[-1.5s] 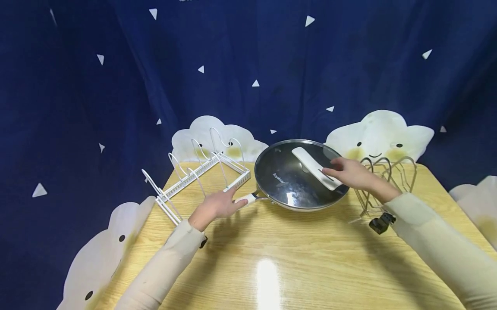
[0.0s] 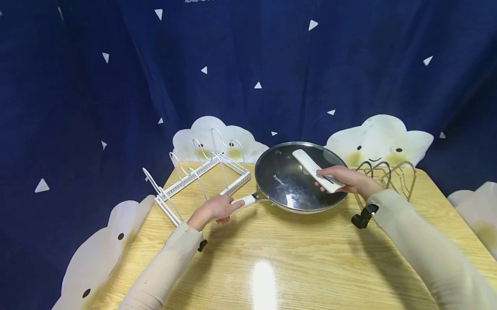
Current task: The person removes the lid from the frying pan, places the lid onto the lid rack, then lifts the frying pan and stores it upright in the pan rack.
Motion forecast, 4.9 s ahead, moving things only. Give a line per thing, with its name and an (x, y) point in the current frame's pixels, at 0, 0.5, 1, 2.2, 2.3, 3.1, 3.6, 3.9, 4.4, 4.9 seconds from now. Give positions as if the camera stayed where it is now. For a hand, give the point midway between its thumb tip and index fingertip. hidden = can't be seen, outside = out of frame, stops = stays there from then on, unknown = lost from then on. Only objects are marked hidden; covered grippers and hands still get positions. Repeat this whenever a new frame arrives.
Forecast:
glass lid with white handle: (302, 176) (302, 175) (302, 175) (304, 172) (305, 171) (325, 156) (349, 151) (366, 149) (392, 144) (409, 137)
left hand: (241, 207) (241, 208) (241, 208) (239, 208) (239, 209) (240, 203) (254, 186) (270, 175) (305, 177) (335, 178)
right hand: (318, 176) (317, 177) (317, 178) (317, 178) (317, 177) (334, 169) (352, 170) (364, 172) (383, 172) (395, 164)

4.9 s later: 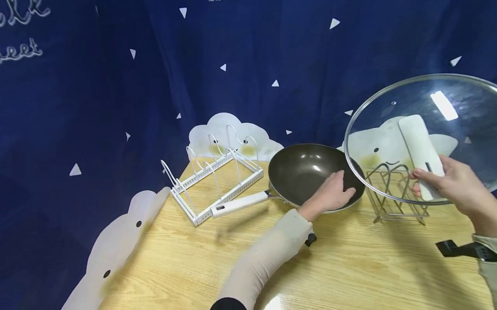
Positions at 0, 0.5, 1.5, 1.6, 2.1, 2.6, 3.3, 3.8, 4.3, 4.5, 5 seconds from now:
glass lid with white handle: (432, 139) (446, 136) (464, 131) (465, 131) (469, 130) (465, 136) (456, 146) (450, 153) (445, 158) (443, 161) (443, 162)
left hand: (350, 178) (376, 183) (387, 194) (387, 195) (388, 202) stops
right hand: (416, 167) (428, 162) (442, 159) (443, 158) (446, 164) (446, 168) (439, 175) (433, 179) (429, 183) stops

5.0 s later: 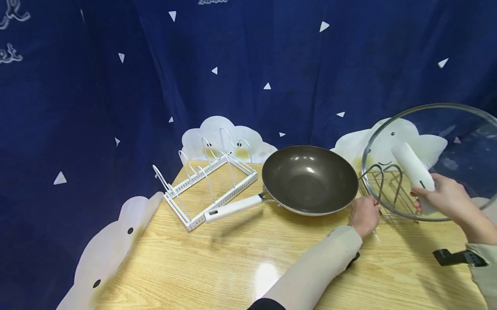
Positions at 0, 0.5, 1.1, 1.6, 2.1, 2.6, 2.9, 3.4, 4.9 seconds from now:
left hand: (380, 206) (381, 206) (382, 207) (381, 206) (381, 206) (380, 208) (381, 211) (367, 200) (250, 198)
right hand: (417, 184) (415, 185) (409, 185) (405, 185) (406, 185) (407, 186) (416, 181) (406, 173) (295, 217)

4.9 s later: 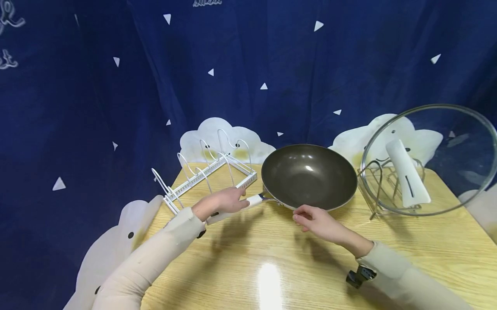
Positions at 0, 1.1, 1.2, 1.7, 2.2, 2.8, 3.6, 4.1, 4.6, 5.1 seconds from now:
frying pan with white handle: (309, 178) (309, 178) (309, 178) (309, 178) (309, 178) (308, 176) (305, 173) (303, 172) (301, 172) (298, 173)
left hand: (250, 198) (236, 208) (237, 208) (237, 210) (240, 213) (249, 224) (269, 235) (280, 240) (296, 244) (308, 247)
right hand: (295, 216) (262, 209) (261, 207) (257, 200) (258, 201) (264, 205) (275, 212) (280, 215) (288, 216) (294, 217)

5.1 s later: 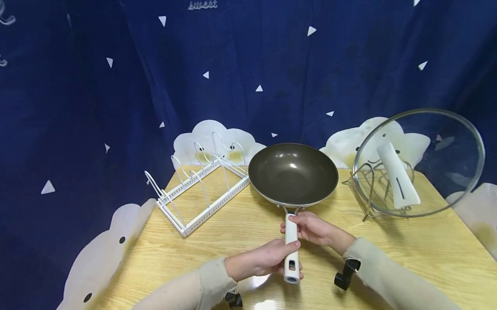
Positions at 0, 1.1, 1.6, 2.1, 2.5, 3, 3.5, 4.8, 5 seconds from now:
frying pan with white handle: (293, 175) (292, 175) (292, 175) (292, 175) (292, 175) (292, 175) (292, 174) (297, 166) (297, 161)
left hand: (303, 248) (323, 250) (332, 250) (334, 247) (333, 245) (335, 245) (337, 248) (338, 257) (336, 257)
right hand: (289, 219) (299, 222) (304, 223) stops

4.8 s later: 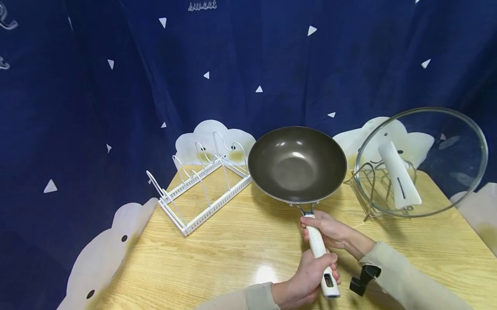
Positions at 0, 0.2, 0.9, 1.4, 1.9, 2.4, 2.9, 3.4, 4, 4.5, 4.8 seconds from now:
frying pan with white handle: (297, 165) (297, 161) (294, 144) (301, 133) (302, 122) (296, 114) (279, 114) (264, 114) (249, 122) (237, 127) (233, 129)
left hand: (337, 257) (335, 257) (329, 250) (326, 247) (328, 242) (324, 237) (322, 237) (320, 232) (315, 230) (308, 225) (306, 223)
right hand: (303, 222) (302, 220) (298, 210) (300, 203) (299, 200) (294, 196) (290, 197) (285, 195) (278, 195) (269, 195) (266, 195)

